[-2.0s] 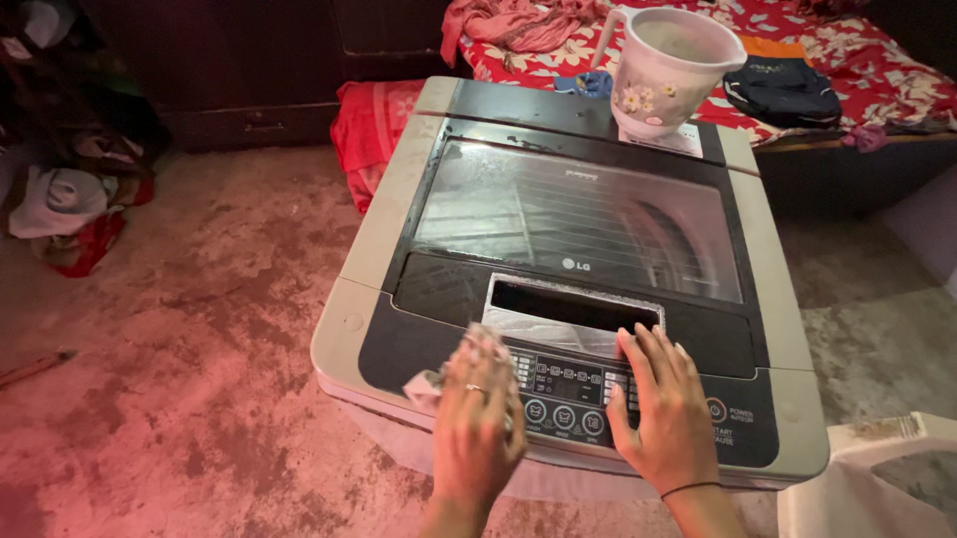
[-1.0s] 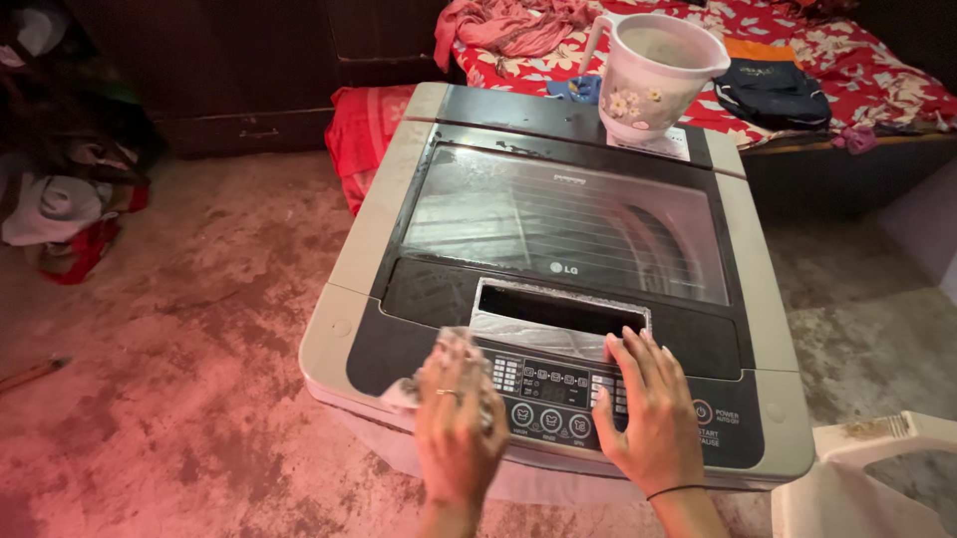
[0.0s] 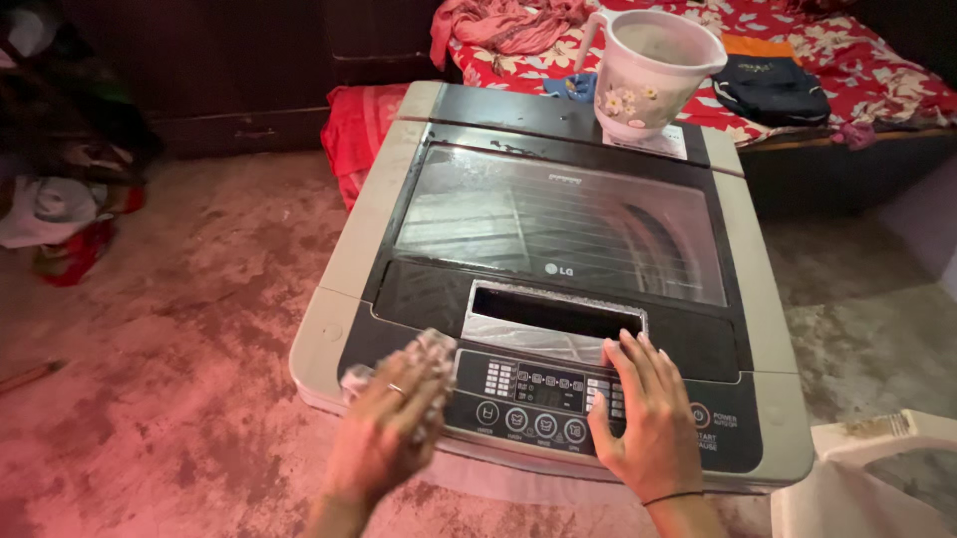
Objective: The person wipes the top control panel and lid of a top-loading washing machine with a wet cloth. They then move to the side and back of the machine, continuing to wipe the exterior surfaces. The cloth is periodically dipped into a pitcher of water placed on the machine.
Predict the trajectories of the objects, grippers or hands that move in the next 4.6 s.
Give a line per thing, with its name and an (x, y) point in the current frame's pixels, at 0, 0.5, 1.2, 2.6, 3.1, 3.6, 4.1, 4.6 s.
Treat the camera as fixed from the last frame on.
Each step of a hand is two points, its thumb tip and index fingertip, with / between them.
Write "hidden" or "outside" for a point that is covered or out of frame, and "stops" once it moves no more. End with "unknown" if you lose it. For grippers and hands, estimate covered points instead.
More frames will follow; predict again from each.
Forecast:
crumpled pale cleaning cloth: (407, 374) (427, 372) (433, 368) (512, 387) (504, 389) (528, 395) (523, 389) (496, 380)
left hand: (434, 398)/(448, 365) (454, 395)/(458, 354) (457, 395)/(459, 354) (544, 412)/(539, 373) (539, 415)/(534, 374) (566, 423)/(554, 379) (563, 407)/(551, 366) (534, 386)/(516, 350)
right hand: (601, 396)/(612, 342) (601, 394)/(613, 340) (601, 394)/(612, 341) (604, 396)/(617, 342) (607, 398)/(618, 344) (607, 394)/(619, 344) (618, 395)/(621, 343) (624, 397)/(626, 350)

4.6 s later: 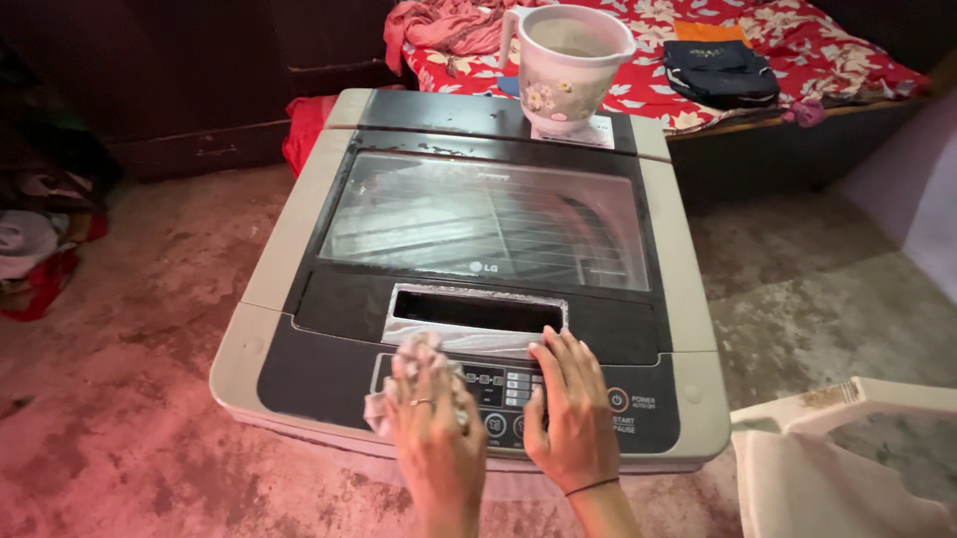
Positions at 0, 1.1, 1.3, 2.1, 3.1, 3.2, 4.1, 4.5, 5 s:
crumpled pale cleaning cloth: (416, 384) (529, 392) (477, 390) (562, 394) (550, 404) (576, 398) (649, 389) (624, 384) (645, 376)
left hand: (454, 387)/(436, 353) (560, 417)/(552, 377) (509, 415)/(493, 378) (603, 413)/(591, 377) (588, 424)/(571, 386) (619, 419)/(604, 379) (660, 403)/(605, 337) (552, 376)/(544, 337) (556, 379)/(535, 329)
right hand: (539, 390)/(538, 344) (633, 384)/(632, 334) (636, 385)/(631, 336) (661, 392)/(658, 335) (683, 393)/(675, 348) (684, 392)/(678, 348) (689, 380)/(699, 344) (583, 395)/(615, 353) (628, 391)/(651, 356)

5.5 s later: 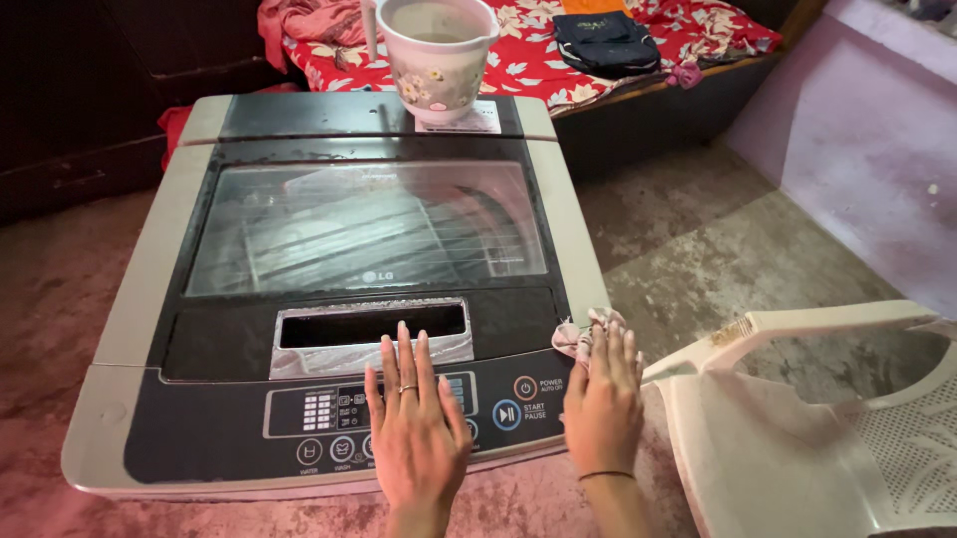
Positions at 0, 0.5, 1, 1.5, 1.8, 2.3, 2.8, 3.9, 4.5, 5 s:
crumpled pale cleaning cloth: (595, 344) (597, 332) (586, 337) (591, 340) (594, 338) (593, 325) (467, 361) (160, 383) (452, 105) (466, 49)
left hand: (440, 381)/(415, 332) (444, 382)/(411, 333) (446, 384)/(411, 335) (447, 384)/(414, 335) (445, 385)/(412, 336) (447, 384)/(412, 335) (360, 395)/(348, 345) (55, 412)/outside (308, 133)/(300, 104) (383, 121)/(387, 104)
right hand: (583, 361)/(602, 320) (587, 340)/(606, 304) (576, 343)/(597, 310) (581, 351)/(601, 316) (583, 351)/(607, 317) (584, 336)/(604, 302) (456, 380)/(478, 343) (162, 321)/(147, 310) (490, 38)/(474, 43) (469, 16)/(496, 14)

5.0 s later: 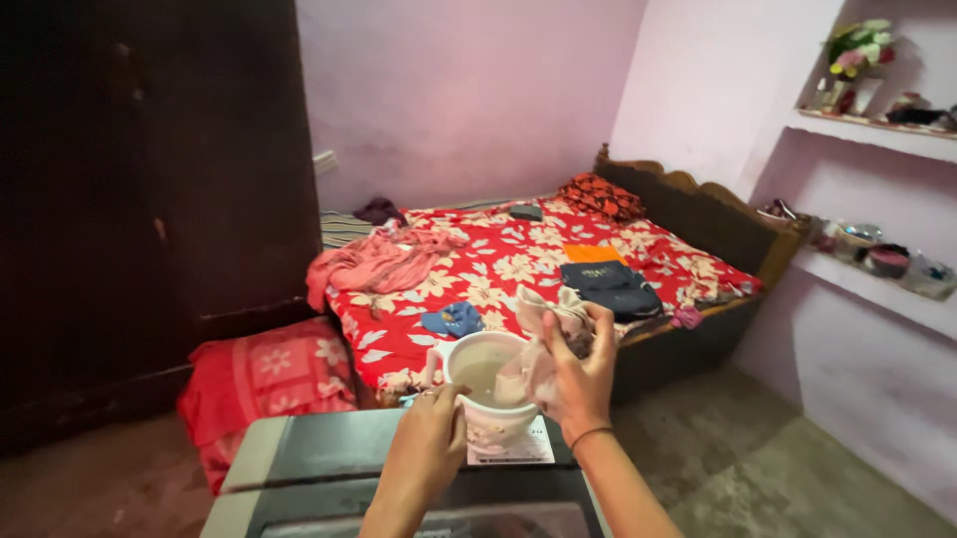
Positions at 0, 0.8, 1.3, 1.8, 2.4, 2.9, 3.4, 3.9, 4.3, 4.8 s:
crumpled pale cleaning cloth: (544, 344) (517, 382) (509, 343) (511, 318) (511, 321) (500, 324) (505, 330) (527, 320) (523, 309) (519, 302)
left hand: (461, 409)/(464, 388) (475, 355)/(480, 326) (523, 372)/(470, 289) (492, 326)/(496, 305) (457, 304)/(474, 306) (469, 315)/(486, 313) (471, 318)/(485, 316) (470, 311)/(478, 306) (477, 320)/(481, 316) (488, 332)/(486, 323)
right hand: (550, 319)/(571, 312) (508, 404)/(510, 391) (524, 323)/(523, 337) (511, 290)/(538, 274) (496, 319)/(500, 307) (512, 273)/(505, 321) (514, 291)/(506, 306) (513, 307)/(509, 292) (521, 272)/(519, 318) (509, 285)/(508, 316)

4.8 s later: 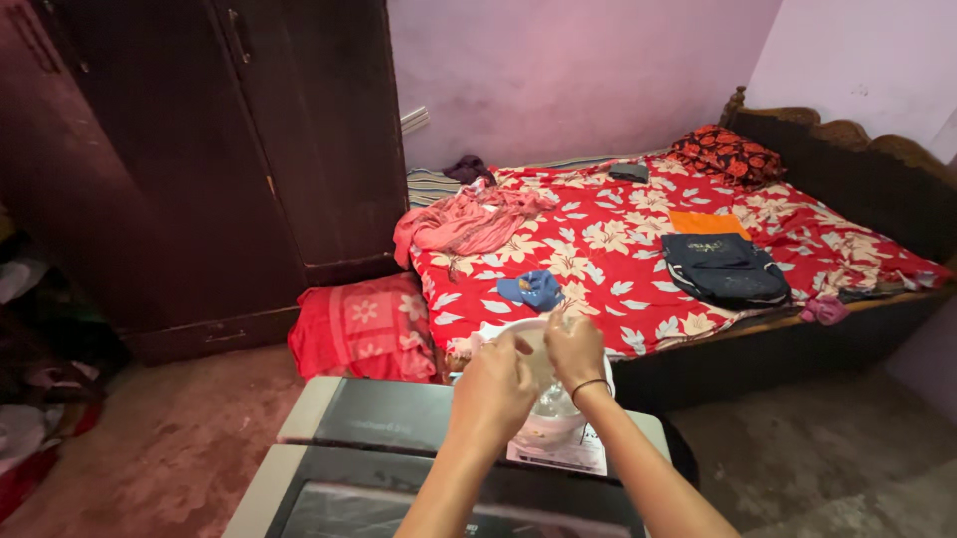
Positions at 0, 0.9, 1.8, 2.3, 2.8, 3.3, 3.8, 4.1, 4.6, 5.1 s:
crumpled pale cleaning cloth: (565, 323) (550, 306) (462, 295) (410, 378) (359, 506) (333, 527) (362, 495) (356, 484) (326, 477) (330, 463)
left hand: (520, 360)/(519, 349) (457, 343)/(466, 330) (348, 309)/(367, 306) (347, 344)/(363, 346) (326, 386)/(330, 389) (353, 409)/(375, 414) (364, 417)/(384, 452) (333, 420)/(356, 446) (307, 421)/(336, 419) (317, 404)/(350, 403)
right hand: (554, 304)/(552, 338) (547, 272)/(538, 294) (458, 263)/(469, 269) (394, 348)/(455, 348) (362, 498)/(386, 505) (330, 529)/(357, 523) (366, 493)/(369, 467) (366, 487)/(351, 460) (341, 476)/(329, 447) (344, 462)/(335, 428)

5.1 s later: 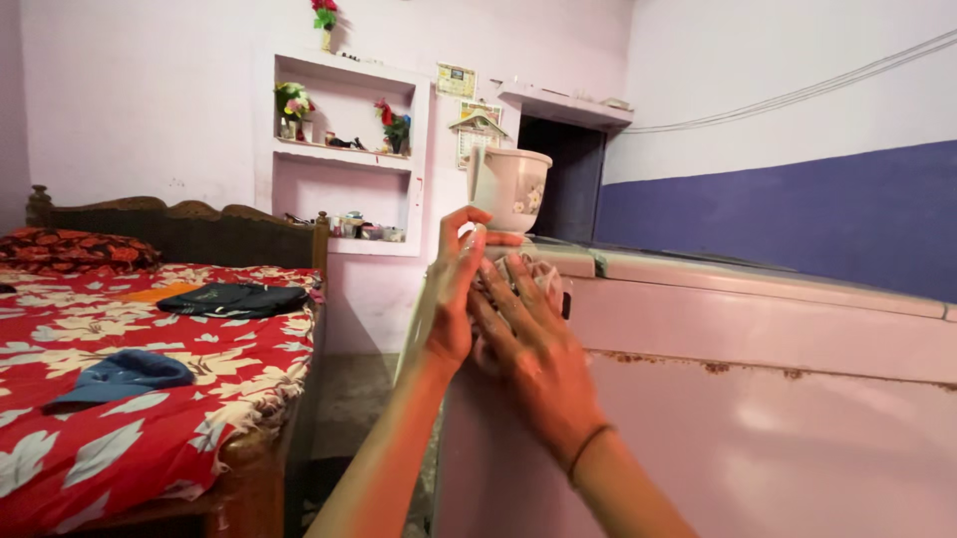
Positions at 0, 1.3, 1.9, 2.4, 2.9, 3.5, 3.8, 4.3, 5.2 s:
crumpled pale cleaning cloth: (513, 306) (507, 300) (513, 309) (512, 316) (511, 303) (543, 285) (523, 285) (550, 282) (544, 290)
left hand: (473, 237)/(484, 216) (461, 244)/(455, 220) (452, 239)/(453, 213) (456, 244)/(450, 217) (449, 241)/(444, 216) (446, 238)/(447, 221) (448, 237)/(447, 218) (442, 237)/(472, 237) (478, 258)/(483, 236)
right hand: (492, 334)/(472, 288) (495, 330)/(468, 296) (506, 344)/(467, 309) (498, 353)/(473, 330) (493, 335)/(467, 315) (554, 307)/(532, 255) (531, 303)/(510, 260) (561, 309)/(545, 259) (543, 307)/(531, 250)

